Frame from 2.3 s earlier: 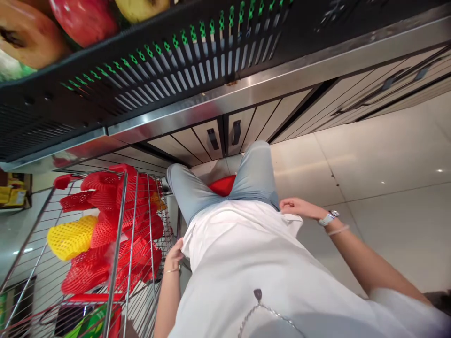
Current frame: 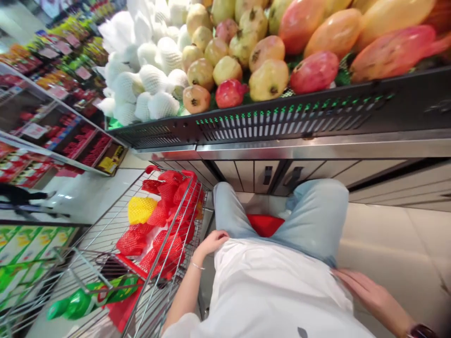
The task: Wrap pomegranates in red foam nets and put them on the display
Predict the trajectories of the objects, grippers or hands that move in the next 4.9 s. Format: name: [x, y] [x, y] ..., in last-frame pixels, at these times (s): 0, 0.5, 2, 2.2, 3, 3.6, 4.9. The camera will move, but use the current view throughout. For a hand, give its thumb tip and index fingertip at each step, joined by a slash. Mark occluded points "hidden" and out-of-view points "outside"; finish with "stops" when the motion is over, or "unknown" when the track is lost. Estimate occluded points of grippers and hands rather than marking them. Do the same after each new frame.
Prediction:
red foam net: hidden hidden [234, 156] [232, 168] [253, 166] [251, 176] [251, 176]
left hand: [226, 238]/[227, 240] [231, 225]/[228, 229] unknown
right hand: [342, 281]/[324, 272] [321, 247]/[316, 248] [266, 155]/[259, 150] [266, 156]/[257, 158] [263, 173]/[249, 172] [256, 183]/[251, 177] unknown

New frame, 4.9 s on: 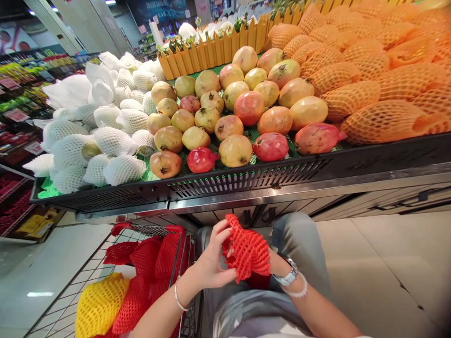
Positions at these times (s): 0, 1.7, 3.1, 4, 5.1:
red foam net: [246, 250] hidden hidden [254, 242] [254, 268]
orange-yellow pomegranate: [165, 164] [165, 164] [185, 194] [235, 231] [236, 281]
left hand: [243, 270]/[235, 231] [177, 184]/[152, 168] [169, 195]/[180, 185] [264, 267]/[256, 246] [225, 252]/[237, 250]

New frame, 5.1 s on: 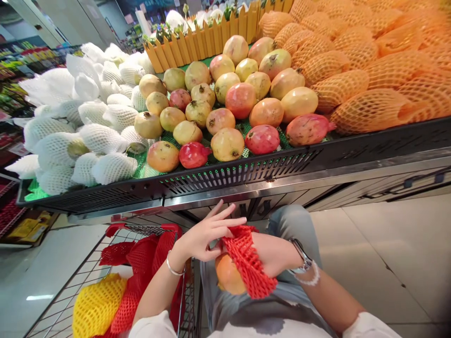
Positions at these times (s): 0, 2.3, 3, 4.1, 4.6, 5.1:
red foam net: [248, 260] [255, 223] [246, 224] [247, 228] [240, 225] [232, 221]
orange-yellow pomegranate: [231, 273] [239, 212] [235, 221] [233, 220] [226, 216] [219, 214]
left hand: [219, 246]/[231, 244] [239, 242]/[240, 244] [233, 260]/[212, 207] [238, 263]/[217, 201] [240, 243]/[210, 197] [228, 233]/[201, 194]

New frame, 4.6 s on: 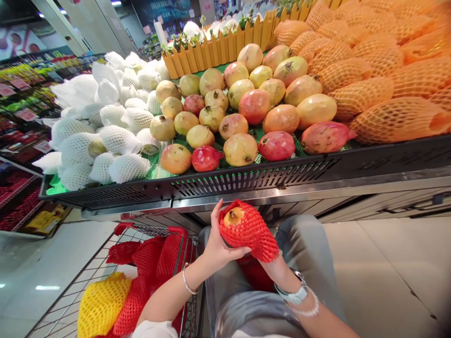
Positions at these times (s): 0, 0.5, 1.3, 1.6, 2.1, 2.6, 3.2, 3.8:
red foam net: [250, 232] [242, 227] [242, 223] [252, 227] [258, 228] [257, 230] [254, 228] [260, 234]
orange-yellow pomegranate: [236, 222] [228, 219] [236, 222] [245, 225] [251, 227] [252, 229] [252, 227] [256, 233]
left hand: [250, 251]/[220, 201] [238, 240]/[211, 197] [215, 216]/[230, 212] [231, 231]/[229, 201] [231, 236]/[240, 228] [248, 246]/[244, 219] [237, 233]/[239, 217] [241, 252]/[238, 221]
right hand: [246, 242]/[239, 225] [248, 236]/[243, 233] [252, 243]/[273, 210] [262, 235]/[270, 209] [273, 213]/[253, 211] [274, 223]/[259, 218] [271, 216]/[257, 214] [286, 216]/[271, 200]

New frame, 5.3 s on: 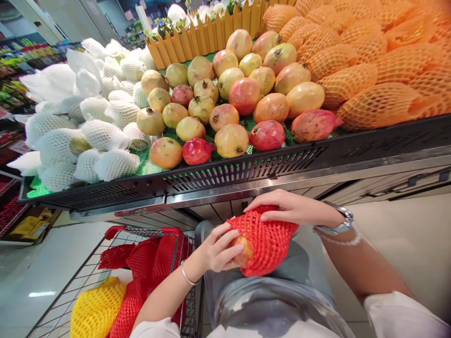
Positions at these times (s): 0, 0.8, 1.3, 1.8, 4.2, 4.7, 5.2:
red foam net: [264, 240] [251, 238] [226, 208] [250, 222] [212, 226] [191, 219] [193, 211]
orange-yellow pomegranate: [250, 247] [241, 249] [220, 213] [240, 222] [212, 222] [191, 217] [193, 213]
left hand: [242, 266]/[243, 246] [239, 268]/[228, 239] [210, 231]/[209, 217] [217, 230]/[217, 217] [188, 220]/[212, 215] unknown
right hand: [262, 217]/[249, 214] [233, 204]/[235, 214] [293, 195]/[261, 170] [260, 235]/[237, 215] [200, 248]/[229, 213] [198, 240]/[213, 209] [180, 240]/[208, 194]

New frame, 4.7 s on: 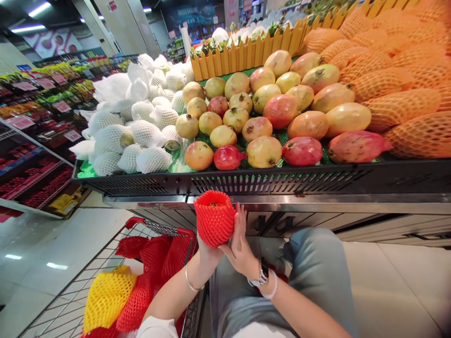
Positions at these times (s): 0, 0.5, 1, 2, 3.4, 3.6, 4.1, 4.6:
red foam net: [215, 220] [217, 213] [180, 184] [177, 152] [192, 148] [191, 154] [182, 150] [182, 151]
orange-yellow pomegranate: [215, 218] [216, 215] [180, 185] [177, 153] [192, 149] [191, 155] [182, 151] [182, 152]
yellow-green blushed pomegranate: [199, 156] [199, 156] [199, 156] [199, 143] hidden hidden [196, 134] [196, 134]
right hand: [219, 242]/[239, 214] [202, 238]/[232, 199] [185, 210]/[196, 159] [187, 127]/[192, 124] [198, 129]/[191, 123] [198, 128]/[190, 123] [201, 139]/[189, 124] [202, 144]/[187, 125]

